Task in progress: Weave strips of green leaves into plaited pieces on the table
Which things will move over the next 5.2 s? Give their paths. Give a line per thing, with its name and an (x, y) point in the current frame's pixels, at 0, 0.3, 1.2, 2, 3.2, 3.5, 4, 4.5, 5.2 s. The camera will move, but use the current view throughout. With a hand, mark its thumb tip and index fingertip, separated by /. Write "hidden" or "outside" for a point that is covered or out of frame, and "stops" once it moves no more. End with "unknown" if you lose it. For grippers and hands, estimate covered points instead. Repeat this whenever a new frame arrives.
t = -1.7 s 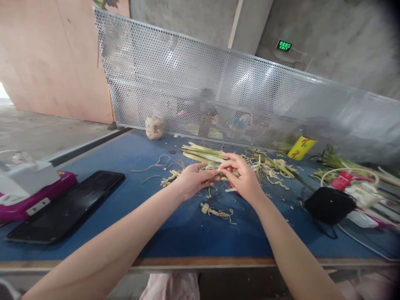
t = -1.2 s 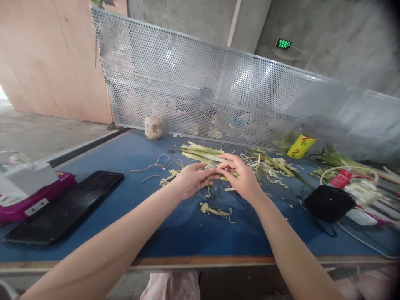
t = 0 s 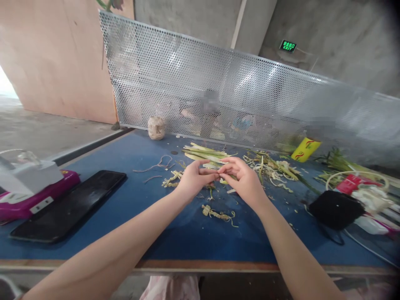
bunch of long green leaf strips: (223, 175) (220, 171) (209, 172) (212, 173) (221, 180) (218, 180) (217, 178) stops
left hand: (221, 176)/(213, 162) (222, 176)/(215, 162) (219, 180)/(214, 166) (217, 173)/(202, 143) (213, 180)/(215, 142) (210, 181)/(217, 145) (211, 182)/(211, 143) (208, 183)/(214, 151) (215, 177)/(211, 158)
right hand: (222, 175)/(221, 162) (222, 174)/(223, 163) (221, 181)/(209, 168) (220, 183)/(208, 174) (227, 181)/(221, 169) (225, 180)/(221, 167) (225, 184)/(213, 175) (223, 179)/(216, 171) (219, 181)/(220, 189)

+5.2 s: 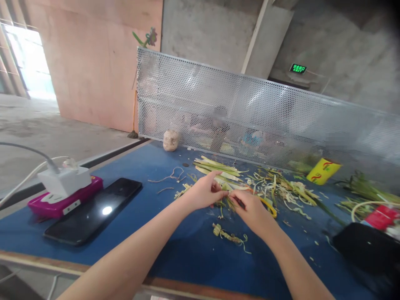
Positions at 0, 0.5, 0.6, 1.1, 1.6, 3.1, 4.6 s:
bunch of long green leaf strips: (227, 196) (225, 205) (225, 205) (226, 202) (225, 204) (245, 188) (242, 193)
left hand: (229, 194)/(224, 173) (228, 193)/(222, 171) (228, 193)/(221, 170) (226, 189)/(212, 168) (226, 190)/(213, 176) (229, 194)/(250, 182) (237, 198)/(247, 165)
right hand: (232, 198)/(233, 207) (229, 205)/(232, 212) (230, 206)/(233, 213) (231, 208)/(235, 214) (230, 211)/(237, 218) (235, 186)/(233, 186) (236, 189)/(234, 188)

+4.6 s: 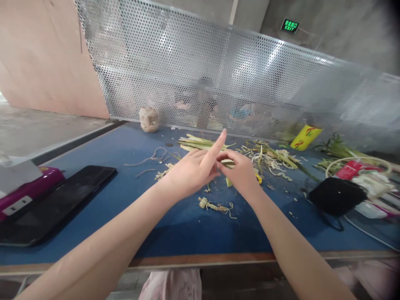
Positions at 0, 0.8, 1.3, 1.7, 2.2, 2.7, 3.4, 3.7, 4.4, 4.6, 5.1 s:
bunch of long green leaf strips: (224, 165) (236, 192) (226, 192) (226, 194) (220, 196) (226, 195) stops
left hand: (218, 171)/(226, 133) (211, 163)/(227, 142) (209, 165)/(210, 129) (208, 165)/(217, 136) (209, 167)/(210, 139) (207, 166)/(205, 134) (211, 164)/(188, 150) (212, 164)/(187, 152) (212, 166)/(196, 137) (209, 166)/(199, 134) (209, 166)/(210, 134)

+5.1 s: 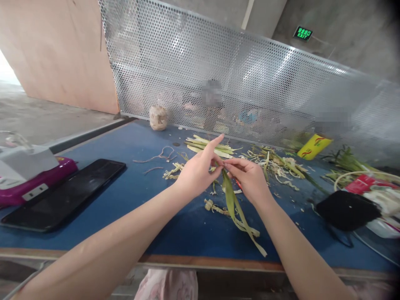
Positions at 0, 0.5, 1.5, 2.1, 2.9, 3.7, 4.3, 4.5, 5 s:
bunch of long green leaf strips: (231, 198) (232, 201) (234, 203) (226, 207) (228, 200) (220, 197) (228, 201) (230, 200) (225, 198)
left hand: (218, 168)/(222, 137) (220, 168)/(230, 141) (224, 169)/(234, 142) (224, 171)/(244, 155) (227, 166)/(205, 146) (224, 168)/(225, 167) (230, 168)/(227, 158) (229, 167)/(215, 143) (224, 172)/(214, 135)
right hand: (226, 165)/(223, 163) (225, 168)/(222, 166) (228, 167)/(225, 171) (228, 166)/(226, 173) (230, 163)/(228, 165) (229, 165)/(228, 167) (230, 165)/(227, 167) (230, 164)/(228, 167) (226, 167)/(224, 172)

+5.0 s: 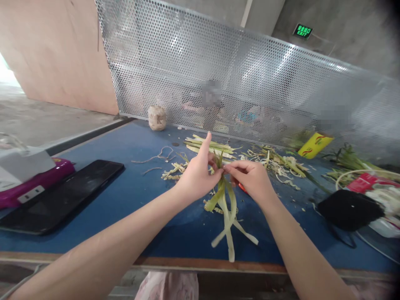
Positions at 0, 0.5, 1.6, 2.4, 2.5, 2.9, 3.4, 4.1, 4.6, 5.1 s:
bunch of long green leaf strips: (224, 198) (230, 198) (235, 195) (233, 196) (233, 195) (232, 197) (233, 197) (230, 198) (227, 195) (231, 196)
left hand: (224, 172)/(213, 134) (223, 171)/(207, 144) (223, 167)/(203, 142) (223, 169)/(210, 131) (223, 170)/(212, 132) (222, 170)/(213, 134) (226, 168)/(218, 142) (222, 168)/(215, 149) (224, 164)/(217, 145) (221, 168)/(218, 130)
right hand: (226, 167)/(224, 172) (227, 169)/(225, 171) (233, 167)/(227, 167) (231, 167)/(227, 168) (231, 168)/(226, 168) (231, 170)/(228, 175) (232, 166)/(231, 173) (231, 170)/(234, 179) (229, 165)/(231, 176) (228, 167)/(234, 178)

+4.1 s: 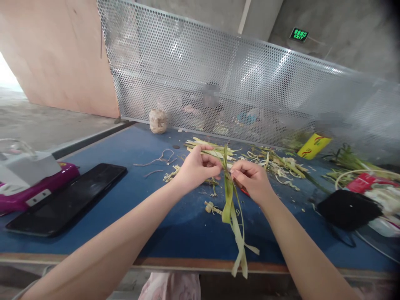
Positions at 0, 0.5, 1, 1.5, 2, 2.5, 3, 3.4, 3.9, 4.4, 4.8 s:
bunch of long green leaf strips: (229, 198) (227, 196) (230, 197) (232, 198) (233, 198) (218, 186) (225, 159) (216, 155) (222, 162) (225, 169) (229, 170)
left hand: (221, 170)/(214, 151) (223, 166)/(216, 147) (220, 170)/(217, 133) (218, 172)/(223, 136) (218, 173)/(227, 139) (209, 162)/(207, 130) (211, 154)/(194, 131) (203, 152)/(186, 142) (211, 163)/(205, 141) (219, 167)/(221, 143) (224, 176)/(223, 146)
right hand: (230, 171)/(233, 180) (228, 166)/(231, 177) (227, 169)/(233, 180) (229, 172)/(237, 181) (231, 172)/(239, 182) (226, 167)/(217, 170) (231, 170)/(224, 163) (233, 166)/(233, 162) (229, 167)/(226, 165) stops

